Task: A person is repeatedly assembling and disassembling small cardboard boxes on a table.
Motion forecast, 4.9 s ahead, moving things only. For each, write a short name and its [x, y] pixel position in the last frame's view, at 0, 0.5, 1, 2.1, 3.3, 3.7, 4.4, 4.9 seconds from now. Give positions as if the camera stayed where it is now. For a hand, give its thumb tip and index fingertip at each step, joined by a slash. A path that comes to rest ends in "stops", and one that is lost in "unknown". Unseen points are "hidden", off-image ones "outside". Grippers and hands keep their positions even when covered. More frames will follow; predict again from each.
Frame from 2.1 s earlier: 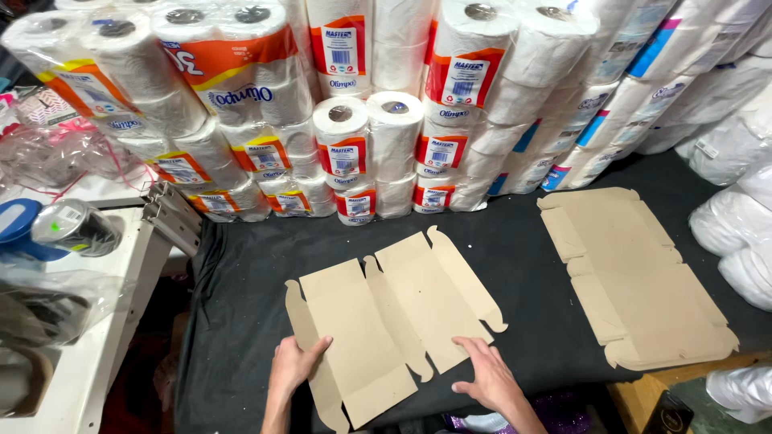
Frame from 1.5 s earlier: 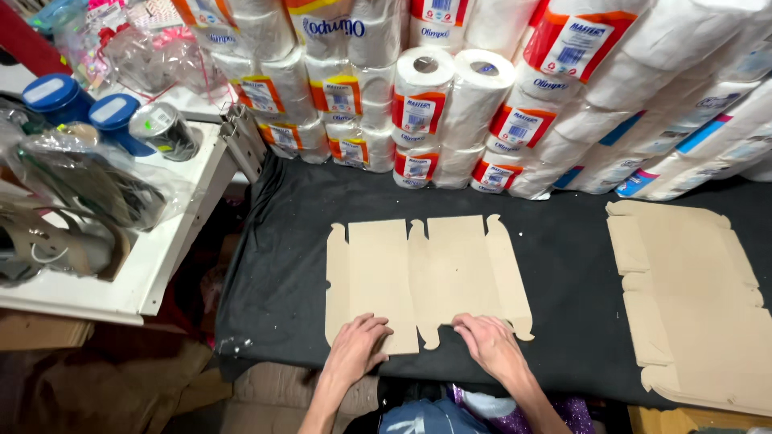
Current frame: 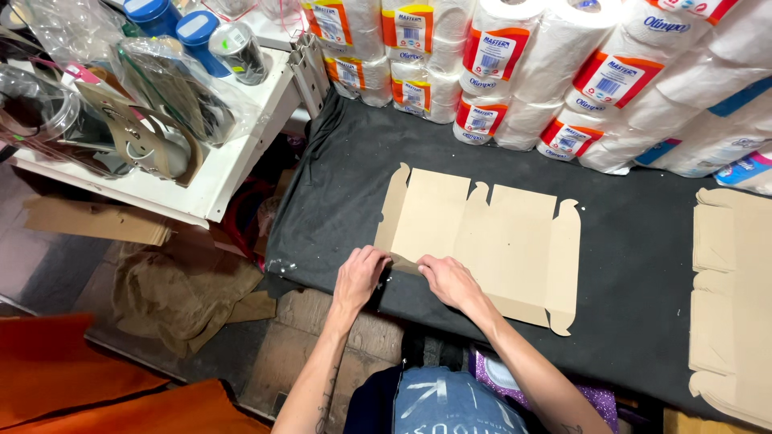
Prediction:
brown cardboard folding box: [476, 247] [482, 247] [483, 244] [486, 235] [497, 237] stops
left hand: [390, 260]/[387, 260] [394, 265]/[395, 263] [392, 276]/[400, 257] [457, 290]/[473, 279] [490, 309]/[507, 303] [493, 308]/[510, 307] [493, 311]/[512, 307] [459, 300]/[457, 303]
right hand: [424, 267]/[422, 273] [422, 273]/[417, 269] [475, 316]/[472, 281] [503, 294]/[494, 275] [557, 334]/[556, 329] [544, 320]/[552, 312] [534, 317]/[539, 307] [573, 290]/[587, 283]

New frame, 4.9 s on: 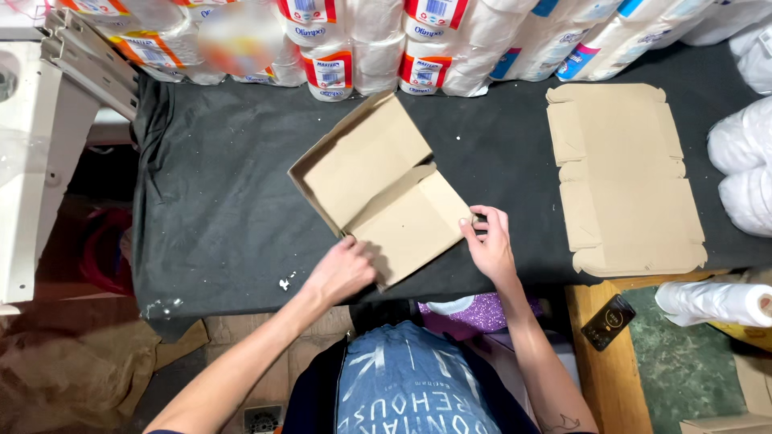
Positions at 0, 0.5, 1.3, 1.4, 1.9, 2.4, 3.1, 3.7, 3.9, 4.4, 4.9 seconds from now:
brown cardboard folding box: [384, 193] [380, 210] [354, 194] [352, 193] [354, 194] [354, 188] [356, 186] [360, 188] [359, 190] [349, 194] [346, 198]
left hand: [365, 269]/[365, 272] [398, 321]/[388, 289] [306, 291]/[302, 293] [302, 292]/[298, 293] [303, 295]/[300, 292] [307, 277]/[306, 273] [323, 273]/[314, 263] [350, 246]/[342, 255] [349, 245]/[346, 254] [347, 245]/[350, 254] [340, 262]/[348, 253]
right hand: [462, 223]/[472, 212] [418, 279]/[423, 276] [343, 270]/[342, 268] [336, 263]/[336, 262] [331, 245]/[332, 249] [333, 256]/[334, 259] [373, 276]/[347, 244] [386, 250]/[370, 245] [380, 249]/[369, 246] [360, 253]/[348, 243] [392, 229]/[398, 233]

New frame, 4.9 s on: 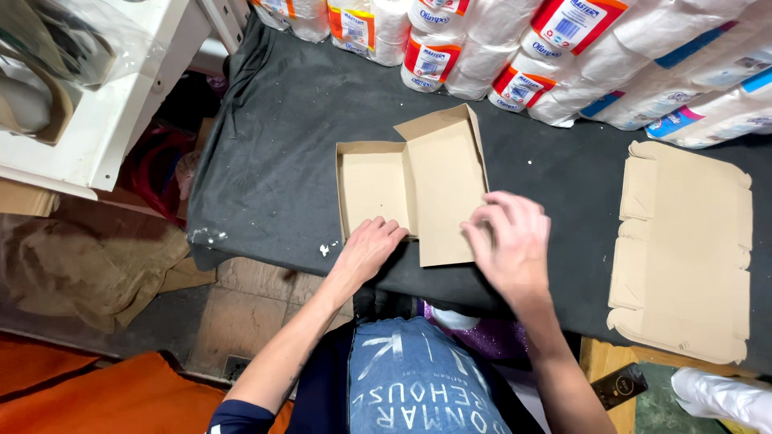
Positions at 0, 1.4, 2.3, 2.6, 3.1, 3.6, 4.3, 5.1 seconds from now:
brown cardboard folding box: [413, 187] [448, 187] [445, 185] [446, 188] [446, 182] [442, 182] [457, 210] [454, 215]
left hand: [387, 245]/[397, 240] [460, 248]/[457, 250] [452, 262]/[462, 255] [416, 220]/[382, 177] [438, 235]/[423, 188] [439, 233]/[434, 195] [426, 210]/[437, 180] [434, 233]/[426, 206]
right hand: [461, 228]/[467, 233] [481, 251]/[484, 252] [471, 254]/[496, 235] [467, 247]/[493, 222] [439, 225]/[473, 196] [440, 227]/[471, 193] [462, 265]/[481, 208] [452, 243]/[471, 198]

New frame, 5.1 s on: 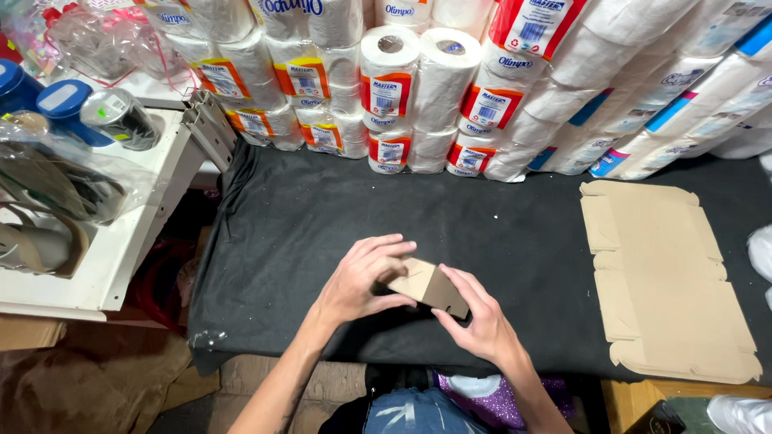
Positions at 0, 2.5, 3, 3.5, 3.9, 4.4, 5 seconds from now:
brown cardboard folding box: [425, 285] outside stops
right hand: [438, 307]/[445, 263] outside [711, 347]/[753, 355] [694, 338]/[748, 340] [736, 360]/[754, 355] [694, 359]/[745, 377] [743, 356]/[762, 361]

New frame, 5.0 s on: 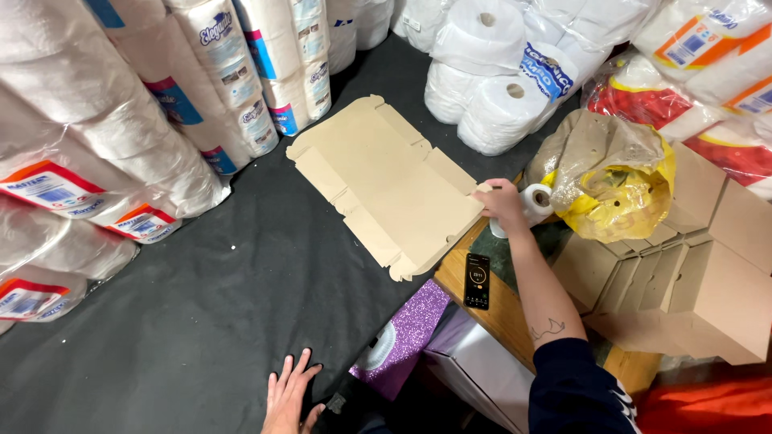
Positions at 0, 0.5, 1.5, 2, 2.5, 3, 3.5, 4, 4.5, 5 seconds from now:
brown cardboard folding box: [388, 184] [385, 165] [192, 388] [215, 333] [220, 341] [223, 333] stops
left hand: [321, 406]/[319, 366] [304, 384]/[299, 357] outside outside outside outside outside outside outside outside
right hand: [473, 196]/[485, 188] [453, 136]/[460, 134] outside [332, 305]/[322, 314] [231, 429]/[206, 412] [202, 411]/[198, 412] [195, 421]/[178, 426] stops

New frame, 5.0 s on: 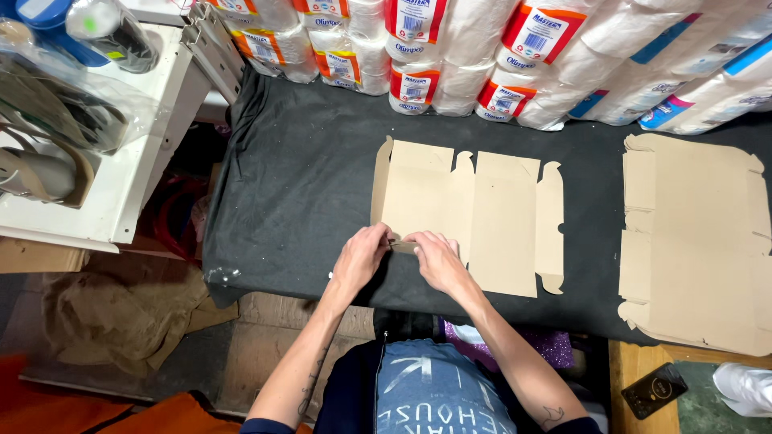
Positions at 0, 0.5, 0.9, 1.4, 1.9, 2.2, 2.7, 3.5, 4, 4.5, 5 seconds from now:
brown cardboard folding box: [466, 213] [470, 215] [468, 213] [466, 212] [466, 208] [467, 207] [464, 206] [464, 205] [464, 205] [460, 198] [401, 207]
left hand: [386, 248]/[387, 240] [376, 260]/[398, 237] [392, 258]/[396, 246] [487, 300]/[500, 270] [488, 267]/[484, 264] [503, 272]/[497, 272] [497, 271]/[492, 274] [414, 246]/[415, 245] [417, 241]/[415, 245] [405, 256]/[402, 244] [439, 280]/[437, 264]
right hand: [418, 251]/[405, 243] [410, 255]/[404, 246] [456, 300]/[457, 252] [532, 302]/[553, 267] [547, 290]/[549, 279] [532, 283]/[542, 275] [519, 281]/[524, 266] [452, 274]/[455, 266] [430, 250]/[431, 240] [432, 254]/[423, 235] [428, 320]/[448, 276]

